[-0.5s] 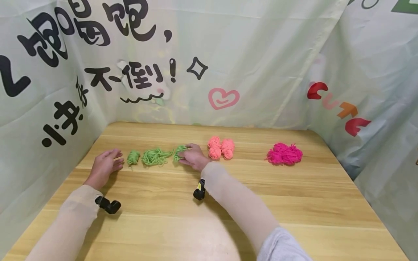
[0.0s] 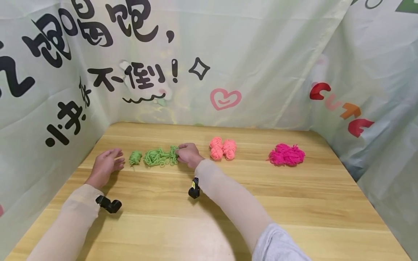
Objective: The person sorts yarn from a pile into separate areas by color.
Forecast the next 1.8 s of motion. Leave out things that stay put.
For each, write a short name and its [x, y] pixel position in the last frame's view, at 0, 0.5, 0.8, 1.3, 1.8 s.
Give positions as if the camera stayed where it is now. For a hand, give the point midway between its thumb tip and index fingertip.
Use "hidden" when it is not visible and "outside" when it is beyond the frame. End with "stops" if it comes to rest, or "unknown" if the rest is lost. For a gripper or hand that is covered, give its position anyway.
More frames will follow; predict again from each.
tangled green yarn bundle: [172, 155] [164, 156] stops
right hand: [179, 149] [171, 147] stops

